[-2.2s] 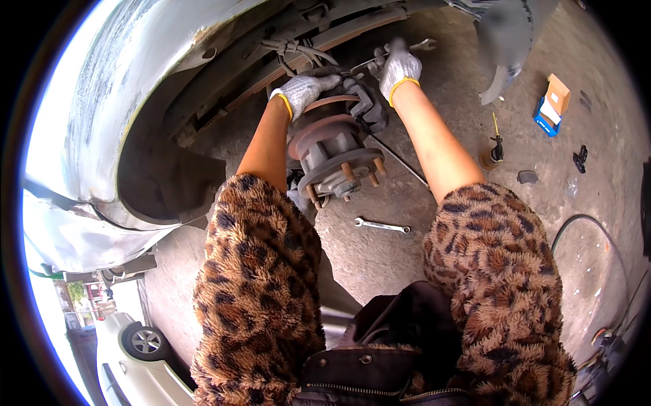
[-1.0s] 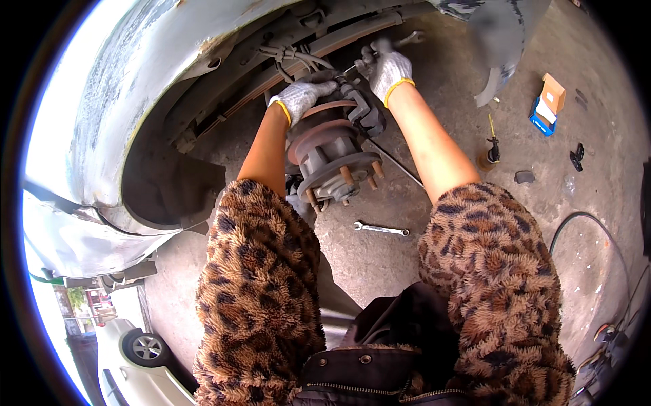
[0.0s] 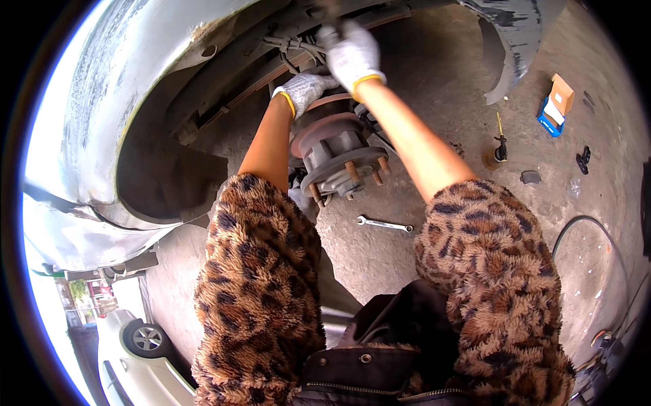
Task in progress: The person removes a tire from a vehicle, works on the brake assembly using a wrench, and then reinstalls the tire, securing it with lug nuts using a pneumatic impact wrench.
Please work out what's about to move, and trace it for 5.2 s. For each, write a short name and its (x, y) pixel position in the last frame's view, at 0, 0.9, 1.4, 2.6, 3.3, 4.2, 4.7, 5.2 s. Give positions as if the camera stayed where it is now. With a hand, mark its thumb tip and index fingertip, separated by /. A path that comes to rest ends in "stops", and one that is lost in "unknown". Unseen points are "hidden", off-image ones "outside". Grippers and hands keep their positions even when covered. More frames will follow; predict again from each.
long steel combination wrench: (332, 30) (387, 52) (297, 71) (297, 65) (381, 42) (305, 53) (389, 57) (295, 69)
left hand: (335, 86)/(332, 82) (345, 76)/(338, 77) (326, 75)/(330, 73) (319, 85)/(322, 83) (338, 76)/(336, 77) (323, 85)/(323, 80) (340, 78)/(336, 81) (314, 86)/(317, 83)
right hand: (322, 36)/(329, 40) (399, 34)/(391, 36) (275, 71)/(286, 71) (279, 68)/(292, 65) (395, 23)/(388, 24) (295, 51)/(303, 47) (404, 39)/(397, 40) (281, 74)/(295, 70)

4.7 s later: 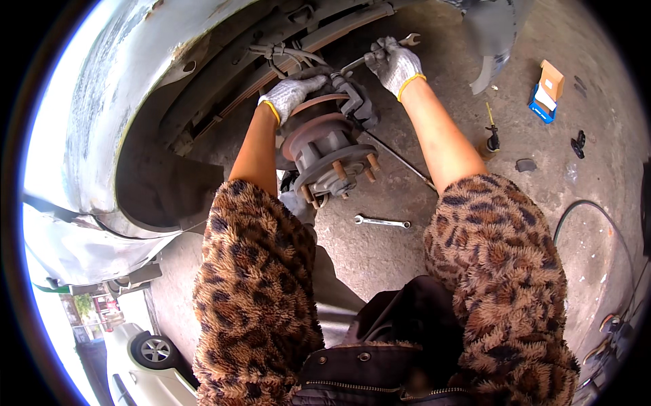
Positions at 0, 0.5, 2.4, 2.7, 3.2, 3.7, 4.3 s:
long steel combination wrench: (374, 56) (282, 74) (377, 63) (377, 64) (282, 67) (374, 55) (360, 44)
left hand: (326, 79)/(324, 83) (303, 90)/(306, 86) (331, 80)/(330, 74) (330, 81)/(326, 77) (305, 89)/(307, 89) (330, 82)/(328, 75) (329, 83)/(327, 77)
right hand: (388, 36)/(381, 38) (268, 80)/(282, 76) (382, 50)/(379, 52) (377, 49)/(372, 52) (278, 70)/(288, 67) (377, 39)/(369, 41) (357, 32)/(356, 35)

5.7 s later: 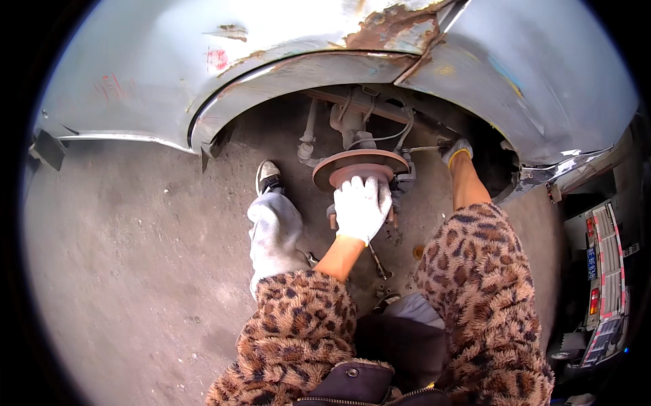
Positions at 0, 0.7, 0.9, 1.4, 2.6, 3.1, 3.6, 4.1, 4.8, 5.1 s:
long steel combination wrench: (435, 148) (420, 145) (421, 142) (405, 137) (411, 139) (286, 130) (304, 110) (314, 115) (310, 120) (308, 122)
rusty brake disc and hub assembly with caliper: (361, 181) (361, 181) (361, 181) (361, 181) (361, 181) (361, 181) (361, 181) (361, 181) (351, 172) (352, 169)
left hand: (383, 192)/(371, 186) (373, 180)/(372, 167) (398, 154)/(395, 141) (386, 148)/(374, 134) (390, 140)/(384, 134) (293, 145)/(288, 154) (302, 124)/(296, 124) (303, 127)/(298, 127) (315, 125)/(310, 124) (322, 128)/(320, 126)
right hand: (454, 136)/(452, 130) (442, 138)/(437, 136) (432, 135)/(429, 133) (420, 136)/(412, 135) (423, 134)/(414, 131) (384, 135)/(377, 139) (394, 138)/(382, 142) (397, 149)/(385, 151) (406, 155)/(392, 156) (415, 163)/(400, 164)

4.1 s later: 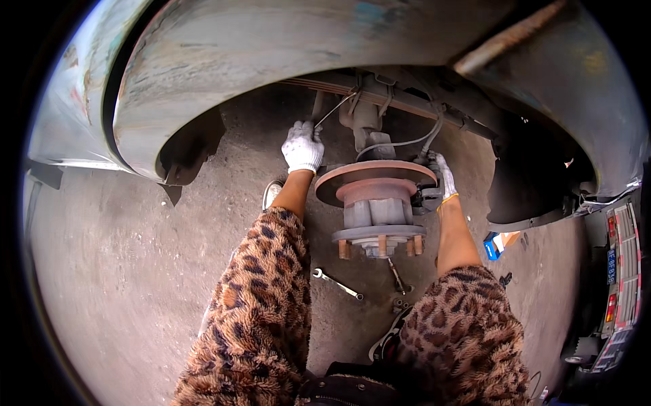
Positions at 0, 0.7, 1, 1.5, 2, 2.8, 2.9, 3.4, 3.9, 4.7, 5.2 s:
long steel combination wrench: (330, 114) (325, 118) (324, 120) (321, 123) (304, 132) (424, 168) (418, 172) (417, 174) (427, 150) (437, 154) (438, 174)
rusty brake disc and hub assembly with caliper: (376, 198) (379, 195) (380, 190) (374, 179) (358, 184) stops
left hand: (317, 129)/(311, 129) (332, 125)/(326, 123) (341, 127)/(339, 125) (323, 129)/(318, 128) (299, 154)/(296, 159) (405, 157)/(389, 150) (401, 144)/(384, 143) (396, 141)/(381, 141) (399, 160)/(391, 148) (411, 158)/(402, 149) (418, 170)/(412, 161)
right hand: (433, 155)/(419, 156) (445, 163)/(428, 164) (455, 174)/(437, 174) (447, 175)/(427, 172) (421, 166)/(403, 168) (456, 171)/(445, 174) (452, 177)/(441, 180) (449, 176)/(437, 184) (460, 141)/(449, 147) (467, 147)/(461, 149) (474, 174)/(465, 176)

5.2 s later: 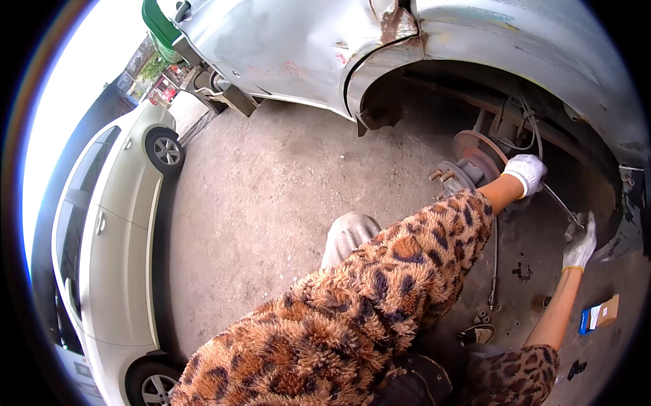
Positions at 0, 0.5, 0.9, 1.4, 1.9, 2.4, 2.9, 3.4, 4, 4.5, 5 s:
long steel combination wrench: (558, 201) (555, 202) (554, 194) (555, 191) (550, 194) (546, 196) (532, 201) hidden hidden (553, 207) (557, 202)
left hand: (540, 189)/(538, 179) (536, 190)/(531, 182) (533, 186)/(529, 180) (534, 185)/(527, 174) (525, 183)/(523, 167) (517, 165)/(514, 161) (493, 158)/(493, 156) (499, 158)/(497, 156) (505, 162)/(503, 158) (541, 207)/(533, 185) (545, 200)/(536, 183)
right hand: (592, 215)/(584, 214) (595, 210)/(586, 233) (595, 202)/(588, 218) (597, 195)/(588, 213) (581, 197)/(573, 195) (589, 216)/(579, 228) (576, 227)/(566, 234) (579, 232)/(569, 235) (583, 229)/(575, 230) (586, 223)/(574, 238) (592, 207)/(585, 230)

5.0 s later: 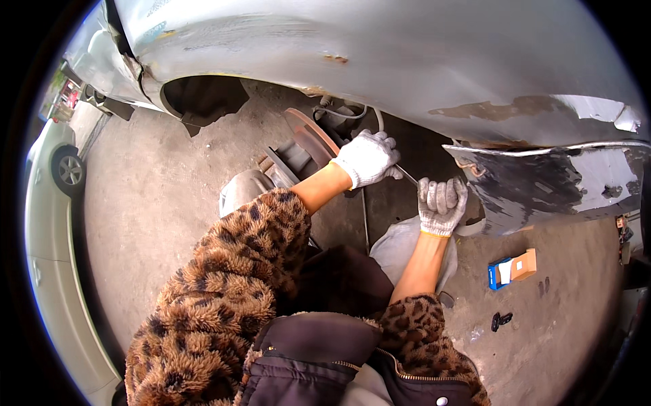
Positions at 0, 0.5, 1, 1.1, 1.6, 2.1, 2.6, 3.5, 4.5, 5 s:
long steel combination wrench: (412, 179) (412, 179) (407, 175) (406, 175) (400, 176) (398, 187) (399, 181) (394, 181) (392, 179) (398, 179)
left hand: (397, 177)/(386, 160) (399, 176)/(389, 159) (367, 165)/(367, 158) (369, 162)/(370, 157) (370, 155)/(374, 146) (380, 159)/(377, 148) (387, 144)/(374, 139) (383, 142)/(374, 134) (384, 128)/(374, 121) (380, 152)/(382, 140)
right hand: (461, 181)/(454, 205) (465, 186)/(453, 207) (464, 189)/(452, 205) (459, 187)/(447, 192) (450, 193)/(440, 189) (438, 196)/(431, 193) (449, 200)/(443, 196) (434, 194)/(428, 188) (433, 196)/(428, 187) (442, 198)/(438, 194)

